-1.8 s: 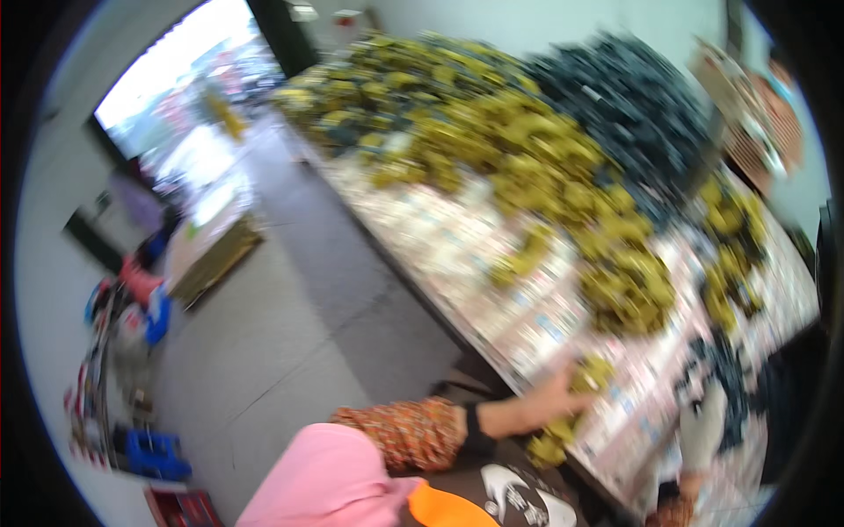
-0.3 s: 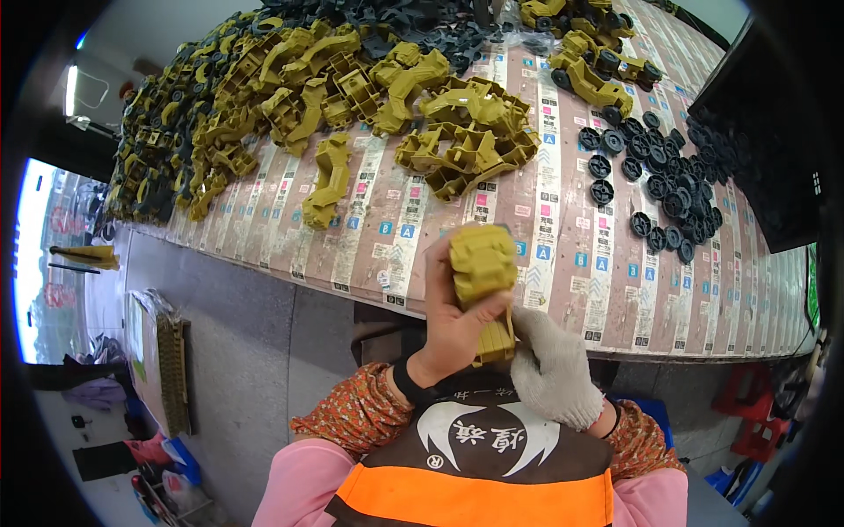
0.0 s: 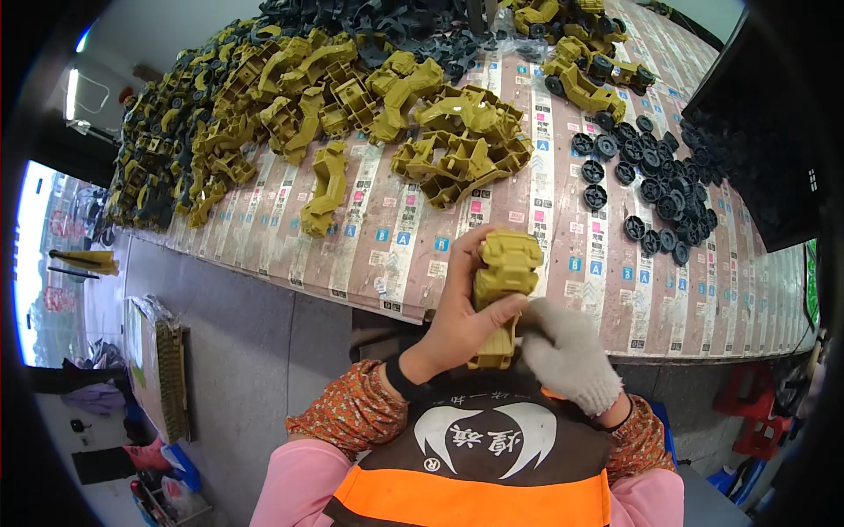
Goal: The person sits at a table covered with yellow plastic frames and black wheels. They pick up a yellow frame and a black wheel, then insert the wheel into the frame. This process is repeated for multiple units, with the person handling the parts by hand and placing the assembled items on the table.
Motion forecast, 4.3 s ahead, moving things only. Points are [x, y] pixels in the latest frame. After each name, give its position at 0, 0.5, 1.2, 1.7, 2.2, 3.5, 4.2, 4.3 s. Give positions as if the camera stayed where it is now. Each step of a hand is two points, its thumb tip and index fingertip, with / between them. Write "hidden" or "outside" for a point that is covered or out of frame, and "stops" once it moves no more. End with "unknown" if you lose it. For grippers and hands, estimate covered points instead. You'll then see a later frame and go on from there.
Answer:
yellow plastic toy car frame: [501, 296] [538, 278] [475, 292] [489, 305] [510, 321] [470, 268] stops
black plastic wheel: [595, 198] [595, 198] [591, 197] [534, 262] hidden hidden hidden hidden
black plastic wheel: [633, 228] [633, 228] [633, 228] [633, 228] [633, 228] [528, 310] [518, 306] [519, 306]
left hand: [526, 307]/[494, 229] [468, 282]/[485, 232] [466, 254]/[470, 232] [495, 275]/[485, 238] [530, 328]/[510, 262] [450, 235]/[466, 221] [461, 245]/[434, 204] [462, 246]/[438, 206]
right hand: [538, 329]/[525, 302] [582, 288]/[578, 273] [589, 199]/[601, 192] [534, 281]/[536, 250] [547, 314]/[546, 290] [531, 324]/[531, 292] [526, 325]/[521, 305] [526, 322]/[520, 307]

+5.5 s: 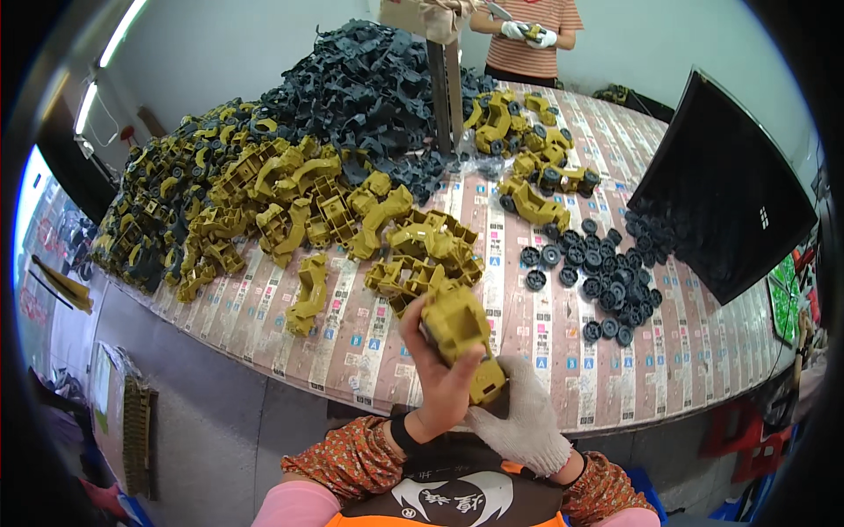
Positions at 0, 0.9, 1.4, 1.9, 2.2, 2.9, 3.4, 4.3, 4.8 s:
yellow plastic toy car frame: [464, 343] [536, 158] [536, 158] [536, 158] [536, 158] hidden hidden hidden hidden
yellow toy car frame with black wheels: [534, 207] [534, 207] [531, 200] [539, 117] [531, 101] hidden hidden hidden hidden
yellow plastic toy car frame: hidden [426, 238] [426, 238] [426, 238] [422, 240] [452, 368] [426, 368] [448, 388] [471, 401]
left hand: [485, 351]/[431, 299] [361, 359]/[362, 346] [368, 362]/[372, 357] [365, 363]/[371, 357] [367, 359]/[372, 353] [450, 388]/[480, 344] [432, 370]/[431, 353] [448, 370]/[459, 364] [470, 375]/[478, 366]
right hand: [477, 404]/[498, 360] [554, 184]/[559, 173] [551, 229]/[554, 201] [543, 145]/[552, 122] [444, 263]/[446, 234] [503, 408]/[475, 368] [630, 283]/[638, 261] [580, 398]/[585, 384] [577, 413]/[583, 392]

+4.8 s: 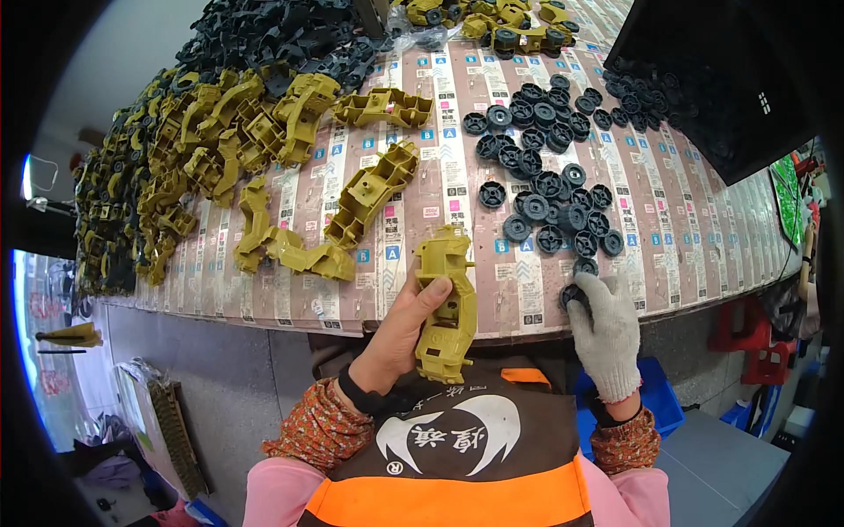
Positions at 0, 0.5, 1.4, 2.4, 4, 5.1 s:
yellow plastic toy car frame: [446, 306] [453, 312] [474, 314] [488, 328] [470, 294] [471, 280]
black plastic wheel: [574, 298] [556, 303] hidden hidden hidden hidden
left hand: [438, 273]/[450, 260] [445, 274]/[462, 268] [497, 318]/[466, 266] [504, 344]/[487, 285] [505, 314]/[458, 250] [472, 265]/[470, 239]
right hand: [579, 305]/[582, 280] [557, 306]/[563, 281] [510, 303]/[506, 275] [517, 331]/[517, 289] [500, 356]/[490, 318] [556, 323]/[563, 291]

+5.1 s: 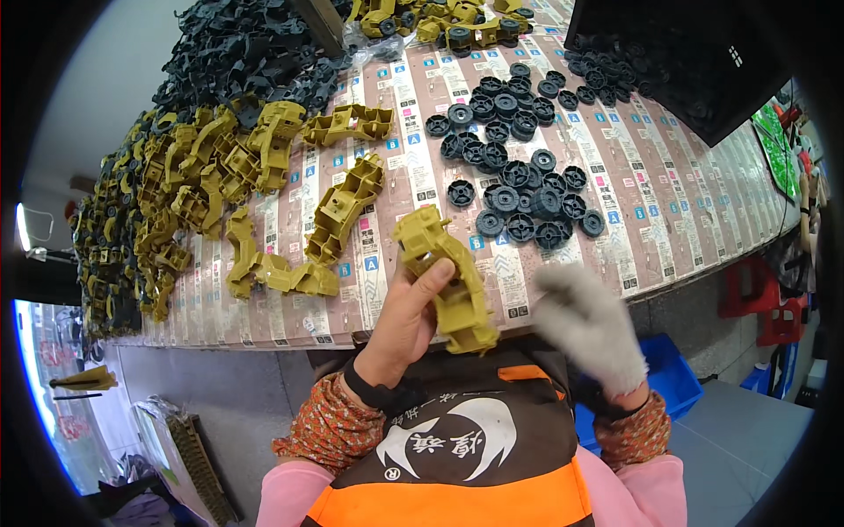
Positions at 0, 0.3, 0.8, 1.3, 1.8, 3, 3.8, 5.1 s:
yellow plastic toy car frame: [446, 281] [449, 301] [475, 322] [486, 320] [471, 314] [441, 294] [484, 21] [464, 26]
yellow plastic toy car frame: [344, 207] [344, 207] [344, 207] [344, 207] [344, 207] [344, 207] [344, 207] [390, 284]
black plastic wheel: [592, 223] [593, 224] [516, 269] hidden hidden hidden hidden hidden
left hand: [444, 266]/[444, 240] [459, 275]/[439, 238] [484, 297]/[462, 240] [502, 325]/[478, 253] [492, 303]/[464, 235] [467, 294]/[390, 232] [338, 237]/[326, 206] [356, 252]/[396, 225]
right hand: [541, 313]/[545, 279] [589, 231]/[602, 205] [528, 282]/[516, 250] [518, 307]/[518, 261] [557, 247]/[562, 227] [497, 353]/[484, 304] [505, 54]/[495, 64] [529, 249]/[526, 232]

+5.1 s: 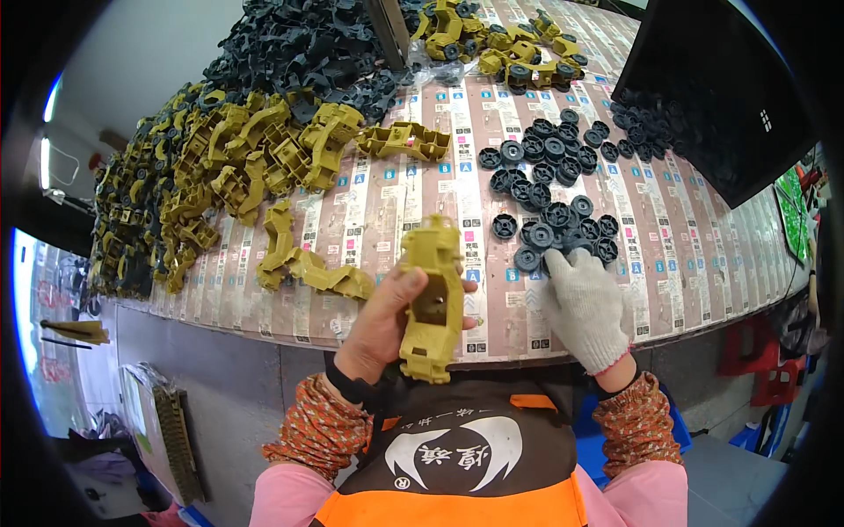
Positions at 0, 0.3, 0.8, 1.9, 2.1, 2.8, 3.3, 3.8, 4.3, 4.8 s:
yellow plastic toy car frame: [431, 300] [443, 322] [464, 337] [486, 347] [482, 347] [441, 317] [438, 312] [456, 319] [482, 365] [468, 310]
black plastic wheel: hidden [542, 292] [516, 299] hidden hidden [454, 274] [446, 266] hidden hidden hidden
black plastic wheel: [527, 258] [527, 258] [527, 258] [527, 258] [527, 258] [525, 286] [485, 346] hidden hidden hidden
left hand: [410, 266]/[445, 246] [432, 287]/[448, 266] [467, 310]/[464, 276] [504, 357]/[483, 290] [501, 348]/[477, 285] [433, 283]/[437, 269] [434, 284]/[416, 255] [479, 344]/[414, 267] [502, 350]/[505, 297] [458, 280]/[448, 244]
right hand: [559, 288]/[559, 271] [560, 293]/[566, 278] [521, 308]/[523, 293] [520, 340]/[521, 324] [519, 332]/[519, 316] [530, 297]/[531, 280] [494, 357]/[481, 334] [490, 387]/[482, 333] [530, 335]/[527, 295] [573, 327]/[572, 309]

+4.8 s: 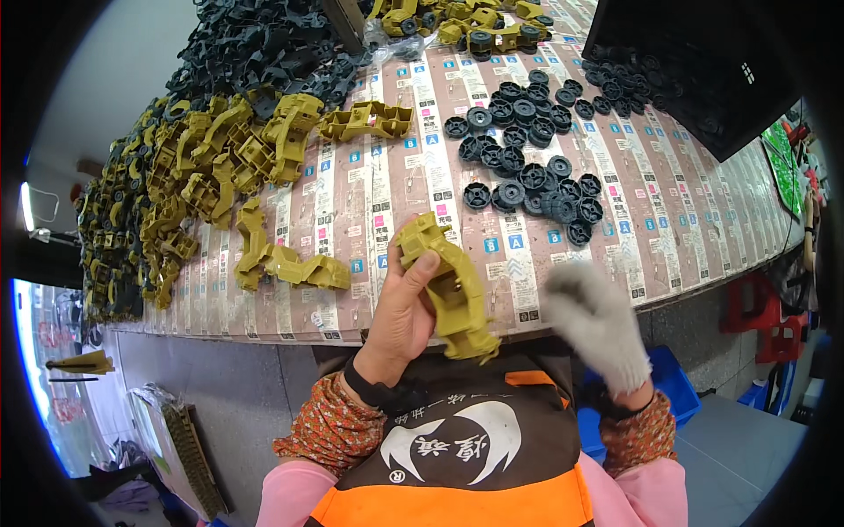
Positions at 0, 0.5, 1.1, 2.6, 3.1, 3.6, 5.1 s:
yellow plastic toy car frame: [447, 287] [445, 308] [473, 319] [451, 288] [446, 285] [446, 286] [439, 291]
black plastic wheel: [591, 211] [598, 210] [511, 266] [457, 226] [451, 226] [451, 228] [437, 231]
black plastic wheel: [579, 232] [579, 232] [579, 232] [502, 310] [499, 313] [497, 312] [492, 309]
left hand: [430, 257]/[419, 220] [445, 264]/[439, 234] [493, 295]/[464, 238] [442, 244]/[422, 210] [450, 257]/[406, 208] [456, 263]/[404, 213] [429, 255]/[395, 219]
right hand: [561, 294]/[558, 275] [600, 220]/[607, 204] [514, 284]/[516, 248] [508, 318]/[506, 294] [503, 326]/[500, 297] [502, 325]/[498, 297] [501, 322]/[493, 304]

